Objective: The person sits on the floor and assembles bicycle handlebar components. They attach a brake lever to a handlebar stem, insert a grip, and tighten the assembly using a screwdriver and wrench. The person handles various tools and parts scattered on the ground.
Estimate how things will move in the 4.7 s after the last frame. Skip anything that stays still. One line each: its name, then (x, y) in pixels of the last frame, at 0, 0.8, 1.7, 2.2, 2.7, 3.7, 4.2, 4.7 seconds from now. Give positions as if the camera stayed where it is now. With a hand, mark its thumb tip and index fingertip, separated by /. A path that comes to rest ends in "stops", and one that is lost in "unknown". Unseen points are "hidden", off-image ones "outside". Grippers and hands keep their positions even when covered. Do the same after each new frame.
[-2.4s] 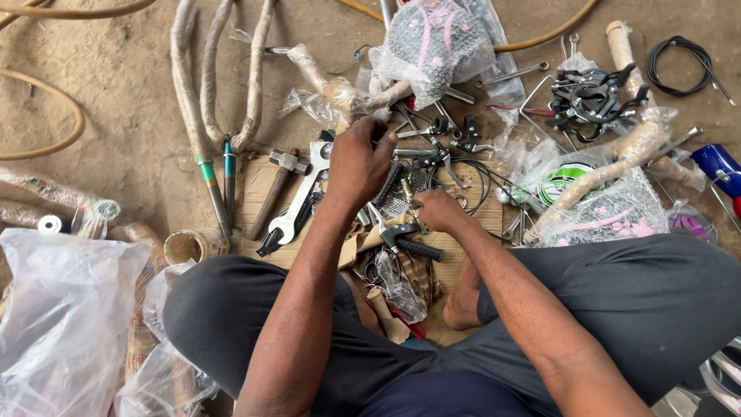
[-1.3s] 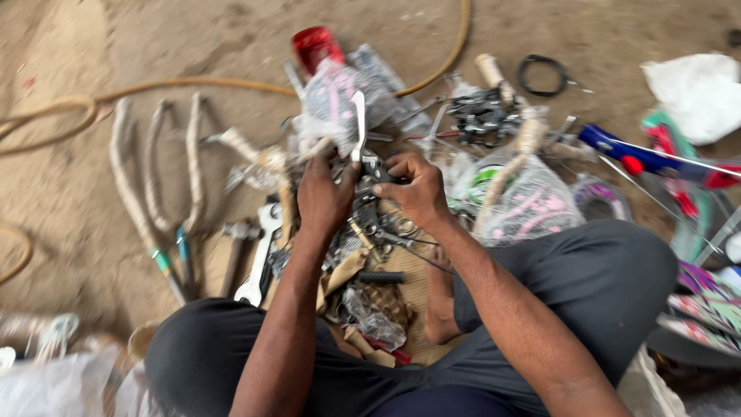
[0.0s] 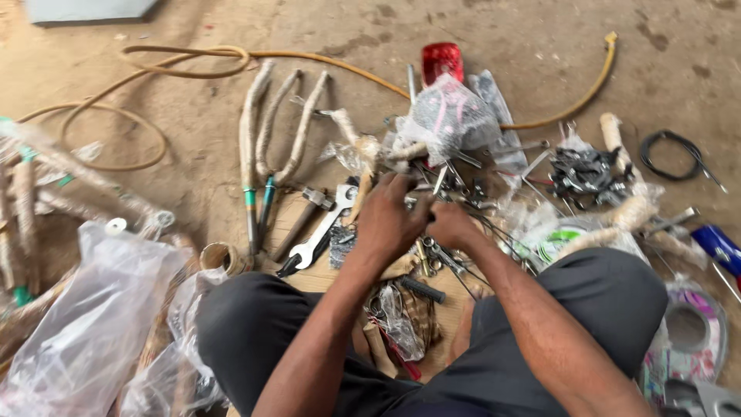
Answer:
wrapped handlebar with stem: (366, 151) (366, 151) (366, 151) (366, 151) (366, 151) (425, 183) (375, 207) (411, 196)
black and silver brake lever: (428, 197) (435, 169) (427, 231) (443, 205) (443, 205) hidden hidden hidden
brown paper wrapping: (362, 192) (362, 192) hidden hidden hidden (395, 217) (394, 236) (392, 252)
left hand: (429, 195)/(415, 181) (429, 182)/(424, 167) (447, 202)/(434, 193) unknown
right hand: (412, 216)/(417, 213) (438, 166)/(444, 151) (484, 188)/(482, 184) (409, 210)/(412, 207) (397, 234)/(405, 236) (452, 219)/(451, 218) (394, 239)/(403, 200) (427, 208)/(426, 202)

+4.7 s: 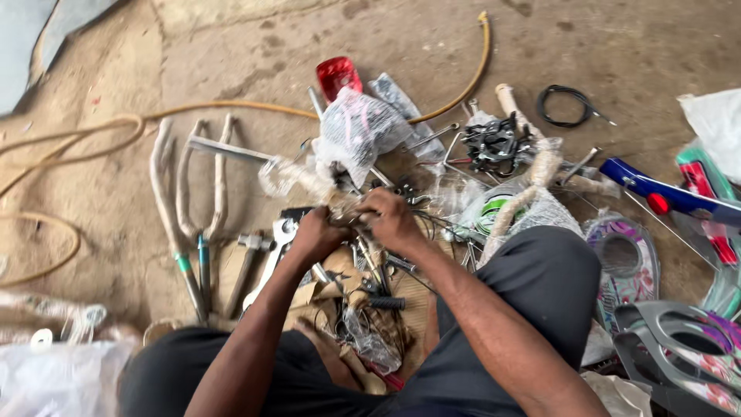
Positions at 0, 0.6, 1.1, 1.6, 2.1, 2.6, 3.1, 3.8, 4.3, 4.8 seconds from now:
wrapped handlebar with stem: (339, 205) (371, 219) (379, 221) (357, 204) (279, 145) (181, 169) (230, 151) (221, 156) (193, 164) (209, 157)
brown paper wrapping: (336, 264) (341, 278) (349, 286) (345, 282) (336, 220) (295, 213) (312, 209) (303, 197) (292, 220) (301, 224)
left hand: (355, 230)/(335, 227) (370, 232)/(372, 221) (377, 225)/(383, 229) (378, 219)/(373, 215) (321, 154)/(298, 148) (228, 157)/(220, 158) (267, 144)/(254, 148) (217, 153)/(218, 146) (234, 130)/(227, 123) (250, 132)/(247, 137)
right hand: (355, 212)/(352, 207) (395, 245)/(394, 245) (388, 234)/(386, 221) (386, 232)/(383, 219) (332, 255)/(344, 243) (367, 253)/(364, 241) (350, 246)/(345, 232) (363, 316)/(368, 320) (357, 240)/(355, 227) (352, 250)/(346, 241)

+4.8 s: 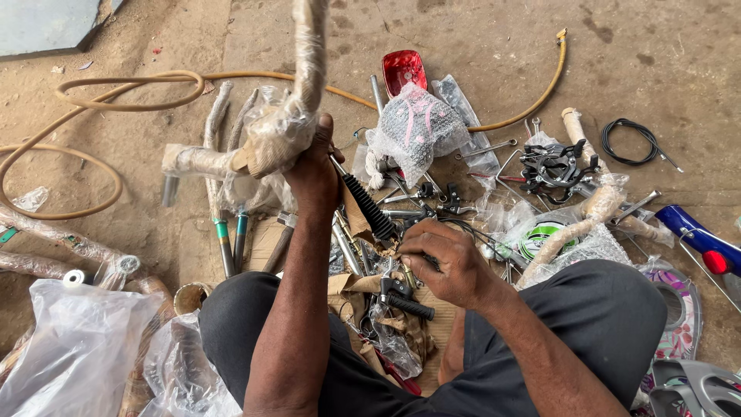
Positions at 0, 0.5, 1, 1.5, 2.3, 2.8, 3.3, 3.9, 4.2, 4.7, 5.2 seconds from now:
wrapped handlebar with stem: (278, 137) (307, 135) (303, 126) (235, 141) (252, 142) (352, 160) (338, 164) (336, 153) (370, 162) (360, 158) (332, 150)
brown paper wrapping: (361, 222) (366, 218) (367, 215) (356, 218) (359, 192) (396, 252) (396, 227) (451, 185) (427, 207) stops
left hand: (327, 119)/(320, 123) (349, 129)/(339, 129) (346, 121)/(338, 124) (284, 114)/(277, 112) (294, 117)/(294, 116) (391, 172)/(390, 158) (368, 155)/(383, 130) (374, 161)/(376, 153) (395, 178)/(385, 165) (391, 175)/(384, 173) (353, 169)/(365, 145)
right hand: (406, 258)/(402, 248) (405, 261)/(388, 253) (423, 260)/(409, 252) (424, 235)/(408, 224) (405, 251)/(407, 234) (404, 202)/(390, 219) (406, 204)/(398, 203) (442, 207)/(446, 191) (374, 261)/(382, 219) (415, 210)/(402, 214) (405, 262)/(413, 231)

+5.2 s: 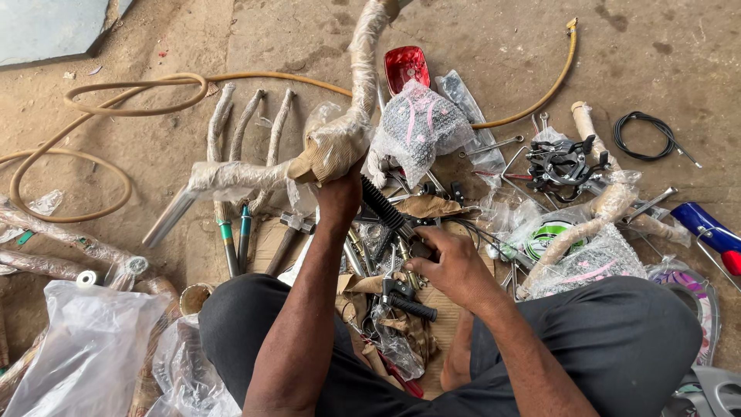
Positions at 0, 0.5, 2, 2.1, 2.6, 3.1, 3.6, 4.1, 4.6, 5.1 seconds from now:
wrapped handlebar with stem: (332, 151) (359, 166) (373, 164) (371, 173) (349, 173) (376, 194) (406, 209) (393, 217) (406, 220) (403, 223)
left hand: (354, 169)/(367, 145) (379, 175)/(382, 155) (372, 174)/(354, 145) (384, 186)/(354, 149) (368, 162)/(362, 184) (323, 159)/(350, 160) (387, 179)/(408, 196) (383, 177)/(390, 199) (420, 234)/(396, 233) (421, 250)/(394, 251)
right hand: (406, 264)/(415, 232) (395, 249)/(401, 233) (408, 247)/(412, 229) (411, 247)/(414, 230) (415, 240)/(409, 238) (416, 226)/(430, 200) (433, 215)/(430, 199) (413, 237)/(424, 234) (425, 245)/(432, 257) (417, 252)/(428, 240)

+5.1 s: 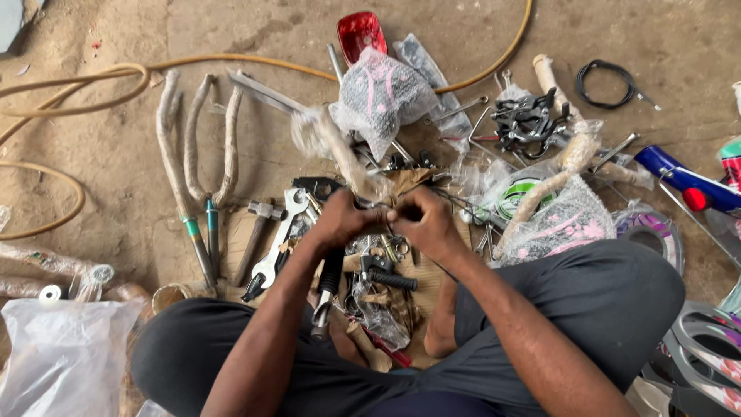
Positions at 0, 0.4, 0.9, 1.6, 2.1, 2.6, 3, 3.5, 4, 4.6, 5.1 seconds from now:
wrapped handlebar with stem: (373, 195) (357, 181) (359, 181) (353, 176) (367, 202) (377, 196) (364, 160) (381, 146) (389, 155) (350, 172) (321, 168)
silver ring wrench: (460, 110) (460, 110) (460, 110) (460, 110) (460, 110) (449, 104) (440, 99) (481, 136) (426, 185) (389, 189) (389, 199)
left hand: (394, 219)/(368, 224) (383, 196)/(369, 182) (378, 207)/(362, 197) (379, 198)/(357, 205) (394, 222)/(377, 206) (381, 211)/(372, 198) (374, 162)/(370, 166) (406, 175)/(385, 169) (408, 188)/(386, 190) (377, 207)/(356, 204) (353, 200)/(351, 187)
right hand: (389, 222)/(399, 209) (371, 184)/(378, 174) (377, 194)/(384, 190) (411, 153)/(417, 153) (405, 138)/(420, 132) (393, 139)/(409, 115) (407, 120)/(417, 116) (450, 145)/(447, 135) (440, 192)/(448, 186) (415, 196)/(432, 204) (377, 183)/(398, 193)

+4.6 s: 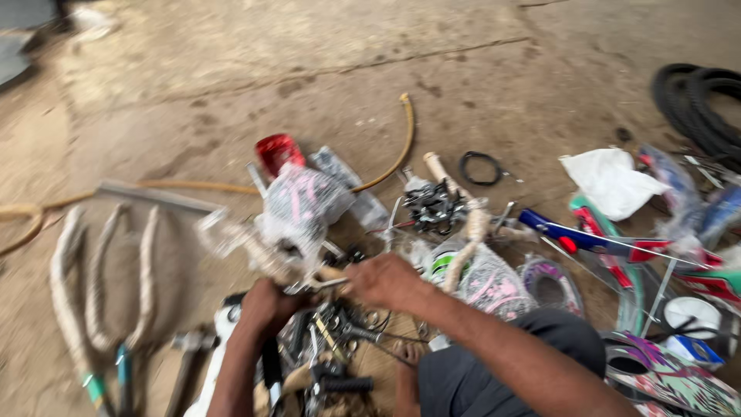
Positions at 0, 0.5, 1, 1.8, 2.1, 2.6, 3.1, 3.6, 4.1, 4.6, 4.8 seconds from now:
wrapped handlebar with stem: (284, 272) (255, 275) (272, 290) (249, 298) (275, 283) (297, 257) (303, 259) (290, 275) (288, 281) (274, 280) (280, 257)
silver ring wrench: (324, 284) (323, 297) (336, 293) (311, 307) (293, 316) (343, 293) (337, 284) (349, 307) (354, 314) (318, 307) (322, 289)
left hand: (315, 300)/(294, 301) (291, 299)/(286, 286) (308, 307)/(278, 329) (270, 287)/(266, 304) (289, 285)/(287, 294) (315, 260)/(305, 271) (319, 259)/(310, 279) (311, 275)/(302, 279) (310, 276)/(304, 282) (293, 271)/(286, 292) (304, 252)/(296, 276)
right hand: (348, 283)/(365, 286) (313, 281)/(333, 285) (377, 296)/(374, 290) (336, 325)/(328, 316) (280, 327)/(290, 327) (357, 295)/(354, 298) (349, 291)/(361, 292) (361, 329)/(384, 324) (392, 321)/(379, 309) (324, 308)/(326, 309) (318, 305)/(331, 300)

